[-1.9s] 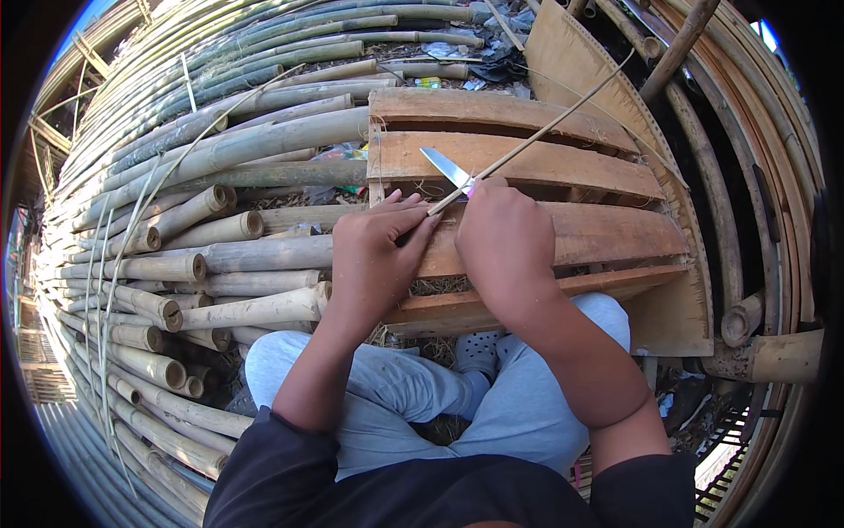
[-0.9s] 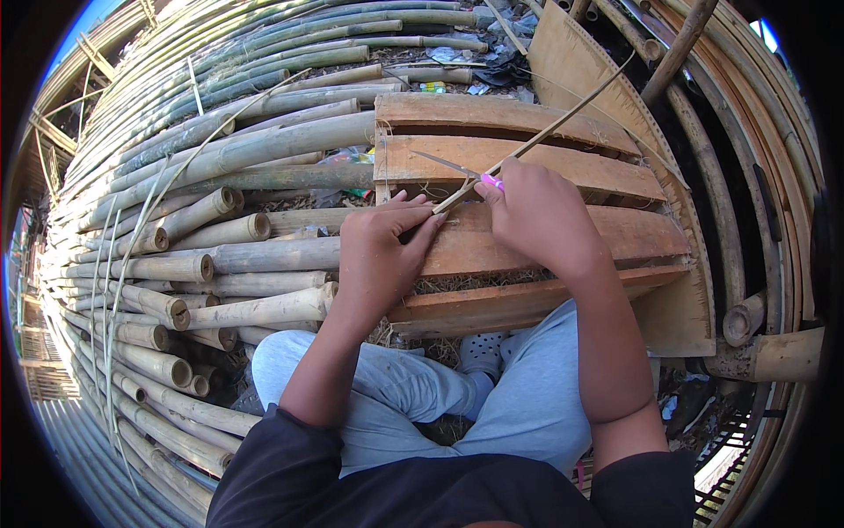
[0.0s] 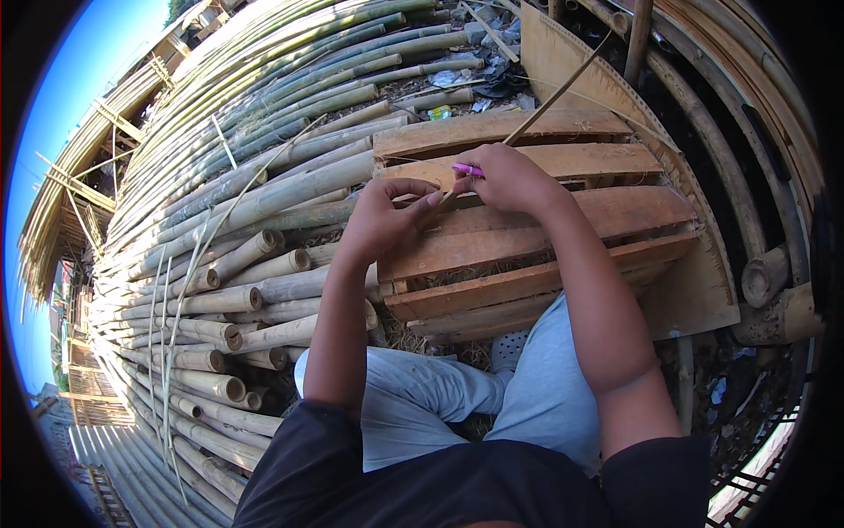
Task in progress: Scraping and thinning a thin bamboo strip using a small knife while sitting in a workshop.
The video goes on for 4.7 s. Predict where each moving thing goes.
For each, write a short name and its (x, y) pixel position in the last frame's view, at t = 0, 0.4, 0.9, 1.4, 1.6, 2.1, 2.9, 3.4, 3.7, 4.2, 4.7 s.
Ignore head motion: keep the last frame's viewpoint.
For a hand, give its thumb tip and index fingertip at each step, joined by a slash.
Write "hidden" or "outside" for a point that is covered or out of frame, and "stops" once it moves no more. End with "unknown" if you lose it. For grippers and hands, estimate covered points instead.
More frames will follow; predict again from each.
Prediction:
small knife with pink handle: (452, 166) (449, 167) (444, 162) (449, 166) (450, 165) (447, 166) (429, 153) (412, 153) (406, 155) (437, 190) (443, 184)
thin bamboo strip: (520, 131) (515, 134) (509, 136) (513, 137) (512, 137) (510, 138) (499, 132) (482, 134) (474, 137) (497, 151) (494, 150)
left hand: (439, 197)/(432, 196) (437, 189)/(437, 183) (423, 189)/(422, 191) (437, 192)/(433, 198) (437, 195)/(434, 197) (439, 190)/(432, 198) (402, 175)/(404, 182) (359, 171)/(368, 177) (348, 178)/(355, 181) (392, 241)/(388, 223) (415, 250)/(409, 236)
right hand: (465, 184)/(463, 178) (460, 184)/(457, 180) (463, 177)/(460, 174) (466, 181)/(463, 176) (467, 182)/(463, 177) (464, 182)/(462, 177) (442, 170)/(440, 169) (417, 170)/(421, 166) (412, 171)/(415, 169) (453, 199)/(453, 192) (459, 196)/(466, 183)

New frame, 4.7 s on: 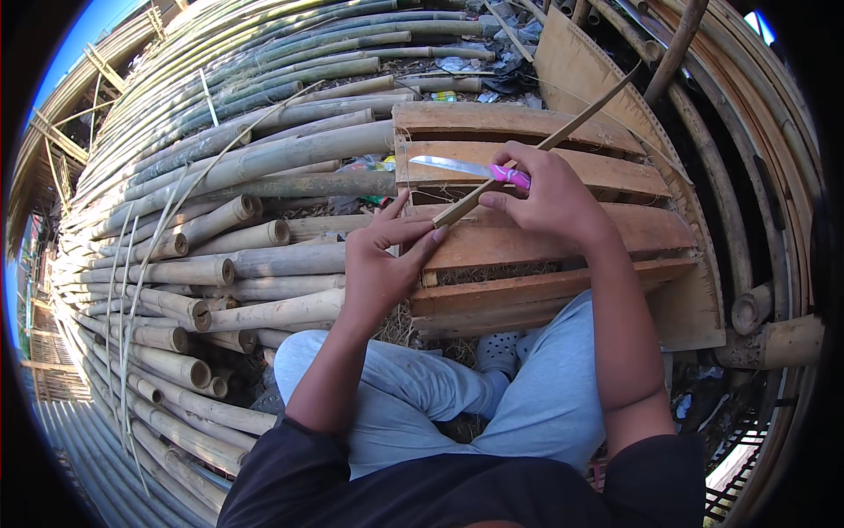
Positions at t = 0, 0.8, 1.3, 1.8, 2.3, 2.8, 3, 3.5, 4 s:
small knife with pink handle: (480, 170) (480, 194) (497, 181) (452, 214) (482, 179) (451, 194) (446, 200) (450, 154) (445, 151)
thin bamboo strip: (543, 147) (535, 159) (536, 159) (530, 163) (539, 159) (526, 166) (522, 168) (542, 160) (543, 160)
left hand: (439, 238)/(433, 222) (439, 240)/(437, 225) (437, 238)/(436, 226) (439, 248)/(439, 234) (444, 242)/(437, 215) (424, 228)/(411, 215) (436, 229)/(427, 222) (440, 238)/(437, 231) (442, 231)/(433, 220)
right hand: (497, 187)/(503, 175) (490, 202)/(500, 208) (507, 184)/(519, 197) (466, 218)/(476, 225) (488, 195)/(508, 185) (464, 219)/(479, 197) (462, 222)/(476, 199) (460, 166)/(472, 157) (455, 168)/(462, 162)

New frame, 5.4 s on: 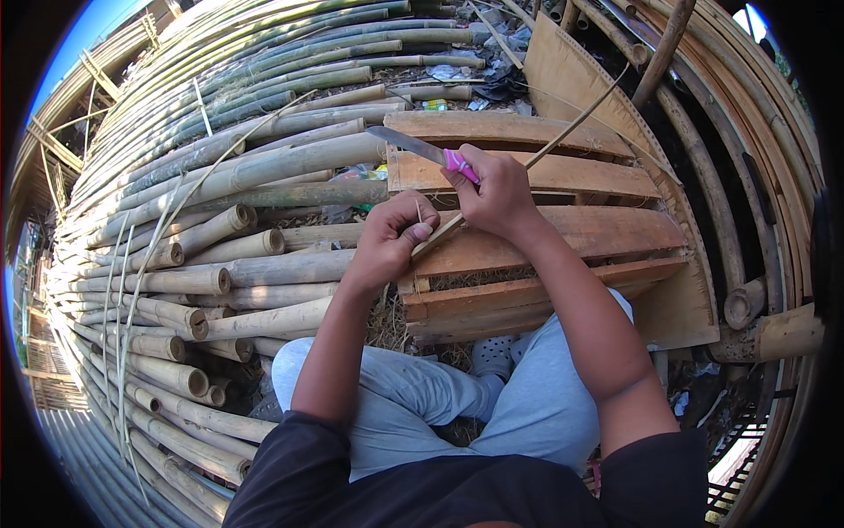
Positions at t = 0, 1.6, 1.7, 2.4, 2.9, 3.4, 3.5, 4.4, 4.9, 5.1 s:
small knife with pink handle: (433, 153) (441, 151) (442, 150) (529, 152) (516, 165) (531, 160) (507, 173) (523, 167) (492, 188) (473, 201)
left hand: (439, 231)/(421, 231) (375, 218)/(358, 167) (394, 232)/(382, 182) (446, 245)/(459, 218) stops
right hand: (443, 170)/(463, 173) (446, 167)/(469, 174) (447, 167)/(469, 174) (539, 156)/(549, 175) (519, 174)/(534, 200) (531, 168)/(544, 198) (526, 171)/(540, 199) (527, 172)/(538, 200) (512, 182)/(524, 209) (502, 190)/(515, 217)

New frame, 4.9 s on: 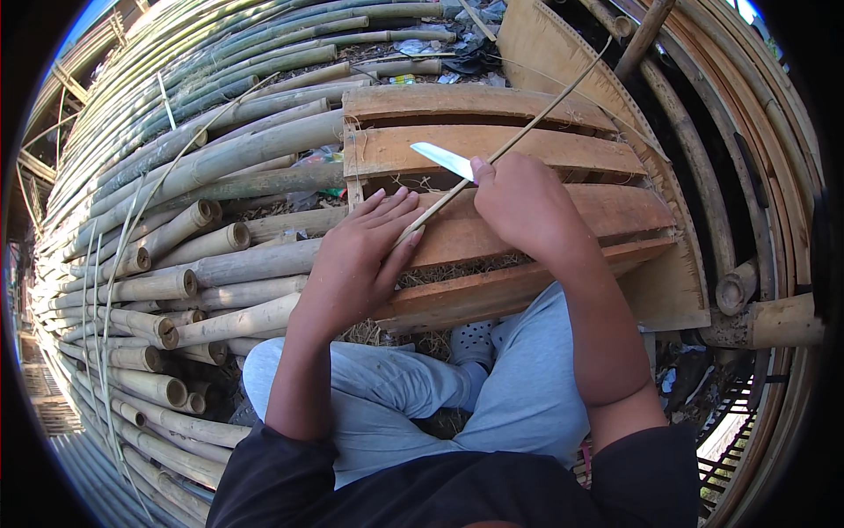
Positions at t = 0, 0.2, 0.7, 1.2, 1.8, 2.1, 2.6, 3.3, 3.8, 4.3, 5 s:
small knife with pink handle: (463, 166) (442, 182) (494, 135) (501, 140) (511, 141) (492, 151) (486, 157) (486, 159) (446, 183) (419, 208) (438, 178)
left hand: (415, 236)/(424, 202) (416, 237)/(424, 203) (390, 249)/(400, 221) (401, 254)/(406, 234) (402, 258)/(412, 235) (409, 257)/(409, 232) (407, 258)/(409, 233) (408, 257)/(406, 234) (407, 253)/(401, 239) stops
right hand: (486, 160)/(501, 189) (474, 169)/(490, 198) (513, 137)/(523, 157) (509, 136)/(525, 164) (506, 151)/(523, 180) (502, 149)/(522, 180) (494, 160)/(513, 193) (487, 160)/(503, 192) (466, 176)/(483, 210) (446, 198)/(464, 230) (446, 182)/(468, 220)

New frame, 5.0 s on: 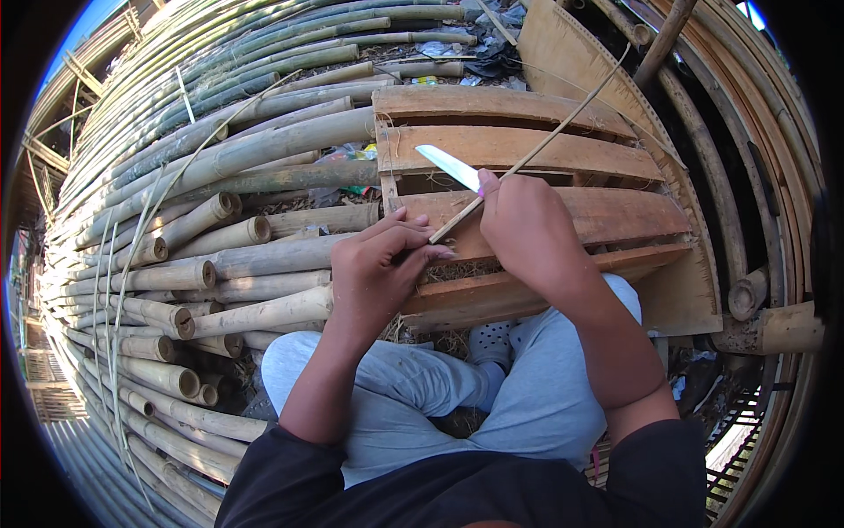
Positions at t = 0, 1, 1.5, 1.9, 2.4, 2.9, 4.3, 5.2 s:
small knife with pink handle: (470, 177) (470, 161) (459, 178) (459, 178) (460, 177) (460, 176) (539, 134) (497, 163)
left hand: (437, 243)/(432, 232) (432, 240)/(429, 222) (426, 249)/(405, 243) (428, 244)/(414, 247) (404, 251)/(404, 245) (441, 245)/(441, 206) (440, 244)/(447, 224) (436, 241)/(444, 222)
right hand: (479, 181)/(496, 218) (461, 191)/(495, 174) (459, 202)/(481, 179) (458, 202)/(480, 184) (467, 200)/(483, 181) (467, 193)/(486, 179) (549, 128)/(563, 163) (513, 156)/(528, 194)

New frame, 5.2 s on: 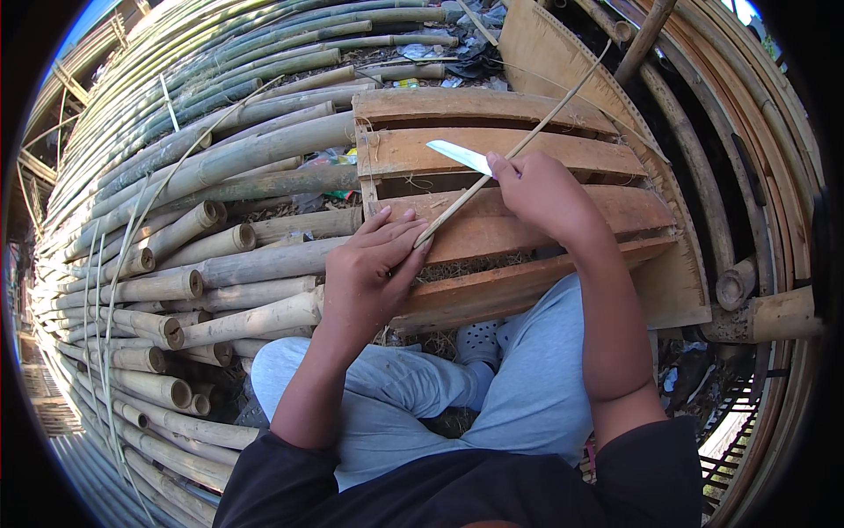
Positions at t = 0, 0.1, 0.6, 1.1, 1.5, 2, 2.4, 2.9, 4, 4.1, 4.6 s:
small knife with pink handle: (480, 162) (520, 139) (474, 168) (491, 154) (483, 159) (485, 159) (452, 183) (442, 189) (484, 153) (430, 193) (462, 168)
right hand: (496, 154)/(512, 192) (528, 134)/(540, 172) (491, 158)/(509, 191) (504, 153)/(516, 189) (500, 153)/(510, 189) (499, 157)/(512, 196) (472, 170)/(485, 211) (461, 185)/(480, 217) (493, 153)/(505, 192) (446, 195)/(464, 224) (466, 183)/(478, 212)

